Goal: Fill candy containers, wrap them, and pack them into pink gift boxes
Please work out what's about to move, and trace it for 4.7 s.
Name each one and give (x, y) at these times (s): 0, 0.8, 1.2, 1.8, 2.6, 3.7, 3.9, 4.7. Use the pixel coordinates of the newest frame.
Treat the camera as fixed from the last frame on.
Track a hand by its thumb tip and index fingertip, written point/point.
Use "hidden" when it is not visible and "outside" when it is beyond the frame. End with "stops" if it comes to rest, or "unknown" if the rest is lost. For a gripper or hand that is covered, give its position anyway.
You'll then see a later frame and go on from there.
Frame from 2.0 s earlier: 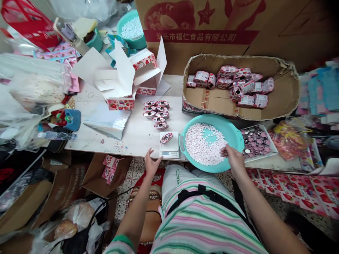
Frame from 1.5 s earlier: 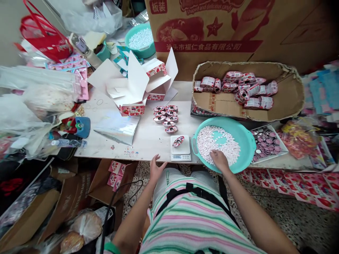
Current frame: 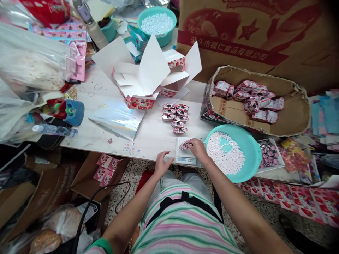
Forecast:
pink foil candy pouch: (185, 145) (185, 145) (185, 145) (185, 146) (187, 145) (172, 137) (163, 128) (167, 117)
left hand: (172, 158)/(170, 153) (167, 159)/(165, 154) (165, 159)/(163, 154) (165, 158)/(164, 154) (169, 158)/(167, 153) (170, 141)/(173, 134) (161, 131)/(164, 125) (175, 130)/(175, 120)
right hand: (188, 144)/(185, 144) (188, 141)/(187, 142) (188, 142)/(187, 142) (189, 145)/(187, 144) (206, 148)/(206, 147) (228, 163)/(226, 161) (226, 162)/(224, 161) (226, 165)/(225, 163)

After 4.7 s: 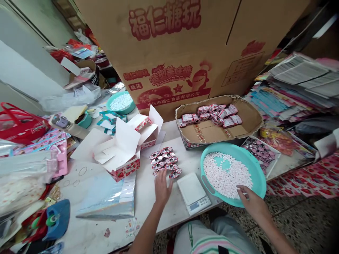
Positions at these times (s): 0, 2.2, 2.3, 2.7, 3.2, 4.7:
left hand: (172, 180)/(167, 170) (173, 174)/(161, 167) (173, 174)/(161, 167) (174, 169)/(161, 163) (192, 197)/(179, 189) (232, 196)/(221, 188)

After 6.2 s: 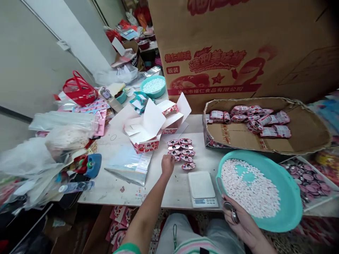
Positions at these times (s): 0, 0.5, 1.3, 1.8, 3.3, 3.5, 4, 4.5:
handful of round pink and silver badges: (231, 212) (217, 219) (199, 187) (207, 186) (217, 196) (219, 196) (217, 192) (209, 185)
left hand: (174, 158)/(175, 158) (175, 164)/(176, 158) (197, 176)/(198, 177) (189, 168)/(188, 166) (192, 165)/(188, 170) (192, 164)/(188, 170) (192, 165)/(188, 169) (196, 171)/(194, 173)
right hand: (226, 197)/(223, 198) (215, 204)/(213, 204) (198, 175)/(198, 177) (205, 173)/(206, 177) (214, 183)/(216, 187) (216, 184)/(217, 188) (214, 180)/(215, 183) (210, 174)/(208, 177)

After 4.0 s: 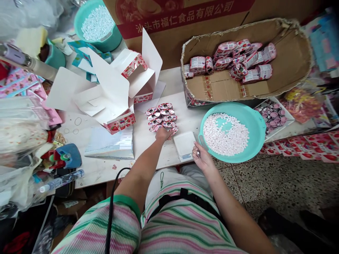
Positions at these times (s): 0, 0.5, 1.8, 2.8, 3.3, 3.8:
handful of round pink and silver badges: (198, 152) (191, 149) (189, 153) hidden hidden hidden
left hand: (174, 132)/(171, 137) (177, 139)/(175, 141) (152, 125)/(154, 125) unknown
right hand: (195, 143)/(196, 145) (191, 138)/(189, 141) (188, 142)/(188, 147) unknown

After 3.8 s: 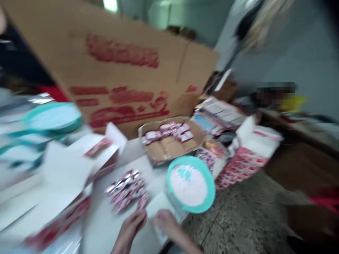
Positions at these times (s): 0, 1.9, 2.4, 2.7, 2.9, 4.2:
left hand: (150, 196)/(147, 194) (119, 194)/(114, 199) unknown
right hand: (152, 220)/(156, 228) (137, 198)/(140, 198) (138, 199)/(144, 192) (137, 199)/(144, 191) (135, 196)/(142, 195) (174, 199)/(166, 205)

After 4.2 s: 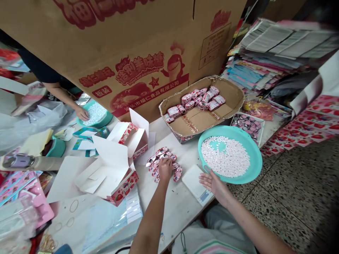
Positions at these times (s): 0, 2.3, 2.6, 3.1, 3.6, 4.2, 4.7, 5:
handful of round pink and silver badges: hidden (245, 120) (273, 101) (265, 129) (254, 166) (210, 212) (204, 191) (201, 172)
round pink and silver badge: hidden hidden hidden hidden hidden hidden (189, 191) (180, 172)
right hand: (210, 169)/(201, 175) (241, 120)/(239, 120) (269, 100)/(264, 104) unknown

